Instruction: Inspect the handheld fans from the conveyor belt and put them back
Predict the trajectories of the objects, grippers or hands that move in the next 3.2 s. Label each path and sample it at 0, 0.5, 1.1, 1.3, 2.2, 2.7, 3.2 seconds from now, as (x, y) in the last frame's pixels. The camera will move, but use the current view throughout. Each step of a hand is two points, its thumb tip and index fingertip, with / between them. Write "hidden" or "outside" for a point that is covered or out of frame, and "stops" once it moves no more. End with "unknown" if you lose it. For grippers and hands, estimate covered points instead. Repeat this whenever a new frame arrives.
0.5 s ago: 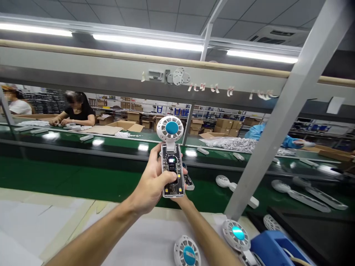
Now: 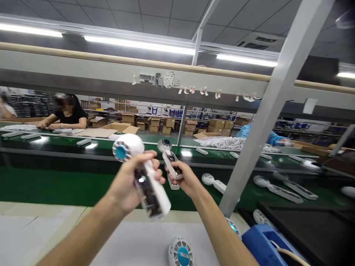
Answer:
white handheld fan with blue hub: (142, 176) (108, 163) (131, 181) (123, 180) stops
white handheld fan with blue hub: (171, 160) (201, 145) (226, 143) (232, 140) (208, 147) (191, 150) (189, 150)
white handheld fan with blue hub: (173, 181) (173, 181) (173, 181) (169, 176) (169, 152) (157, 148) (155, 149)
left hand: (155, 155)/(153, 156) (132, 151)/(128, 156) (137, 176)/(132, 168) (150, 173)/(145, 169) (172, 164)/(163, 141) (166, 168)/(155, 136) (163, 165)/(156, 138)
right hand: (171, 163)/(168, 167) (199, 158)/(198, 140) (223, 156)/(219, 139) (229, 155)/(224, 138) (205, 162)/(202, 139) (186, 166)/(187, 143) (184, 166)/(185, 143)

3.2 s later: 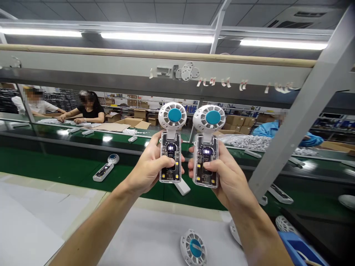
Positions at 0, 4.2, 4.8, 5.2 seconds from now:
white handheld fan with blue hub: (207, 146) (117, 171) stops
white handheld fan with blue hub: (171, 143) hidden (92, 169) (92, 169)
white handheld fan with blue hub: hidden (168, 151) (168, 143) (167, 143)
left hand: (180, 159)/(172, 133) (175, 160)/(171, 149) (178, 163)/(172, 139) (174, 164)/(170, 138)
right hand: (202, 161)/(202, 139) (203, 158)/(204, 148) (200, 164)/(201, 134) (195, 165)/(200, 134)

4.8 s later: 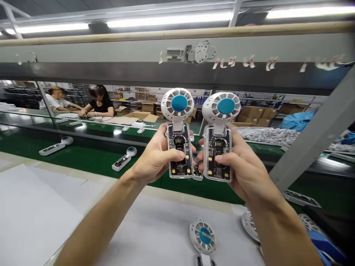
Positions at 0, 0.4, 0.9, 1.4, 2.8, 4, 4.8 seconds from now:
white handheld fan with blue hub: (179, 134) (178, 134) (175, 134) (169, 132) (153, 137) (146, 166) (146, 166)
white handheld fan with blue hub: (219, 137) (216, 139) (216, 138) (224, 136) hidden (170, 170) (170, 170)
white handheld fan with blue hub: (197, 170) (197, 170) (197, 170) (197, 170) (197, 170) (140, 140) (176, 131)
white handheld fan with blue hub: hidden hidden hidden hidden (217, 183) (202, 163) (235, 134)
left hand: (189, 154)/(183, 130) (186, 155)/(181, 128) (184, 157)/(177, 128) (180, 148)/(174, 127) (166, 139)/(161, 134) (149, 149)/(144, 147) (185, 150)/(179, 125)

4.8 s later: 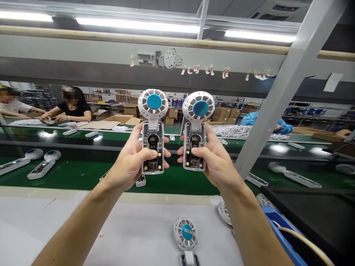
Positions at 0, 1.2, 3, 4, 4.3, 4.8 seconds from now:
white handheld fan with blue hub: (153, 132) (151, 134) (90, 138) (137, 163) (102, 168) (102, 168)
white handheld fan with blue hub: (196, 132) (186, 137) (224, 148) (169, 175) stops
white handheld fan with blue hub: hidden hidden (193, 173) (177, 168) (159, 158) (147, 148)
white handheld fan with blue hub: hidden hidden hidden (230, 171) (230, 171) (220, 172)
left hand: (160, 151)/(154, 126) (162, 149)/(154, 129) (119, 130)/(113, 132) (144, 161)/(143, 160) (163, 157)/(166, 160) (149, 146)/(152, 144)
right hand: (190, 147)/(195, 122) (184, 154)/(187, 125) (192, 150)/(197, 138) (178, 175)/(181, 174) (166, 157)/(165, 161) (196, 163)/(203, 155)

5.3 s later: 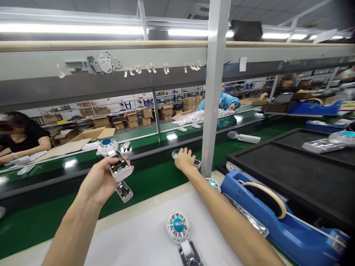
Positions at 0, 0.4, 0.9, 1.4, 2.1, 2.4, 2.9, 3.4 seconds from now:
white handheld fan with blue hub: (115, 160) (118, 160) (123, 160) (123, 155) (117, 152) stops
white handheld fan with blue hub: (186, 158) (178, 160) (160, 156) (145, 152) (140, 146) (142, 145) (144, 144) (145, 145)
left hand: (119, 160)/(122, 155) (122, 161)/(127, 156) (128, 161)/(128, 156) (131, 166)/(126, 146) (126, 167)/(120, 142) (127, 167)/(119, 143) (127, 165)/(119, 146) (124, 162)/(119, 147)
right hand: (178, 160)/(182, 150) (180, 166)/(183, 159) (163, 155)/(161, 158) (155, 159)/(148, 144) (150, 158)/(146, 134) (149, 157)/(148, 132) stops

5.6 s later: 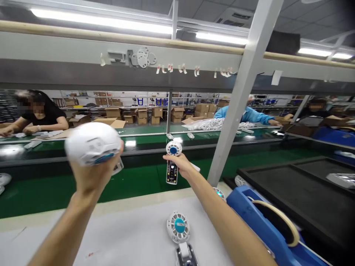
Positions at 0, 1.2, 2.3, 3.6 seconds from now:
white handheld fan with blue hub: hidden (129, 171) (101, 175) (101, 175)
white handheld fan with blue hub: (173, 162) (148, 173) stops
white handheld fan with blue hub: (192, 166) hidden (180, 126) (170, 135)

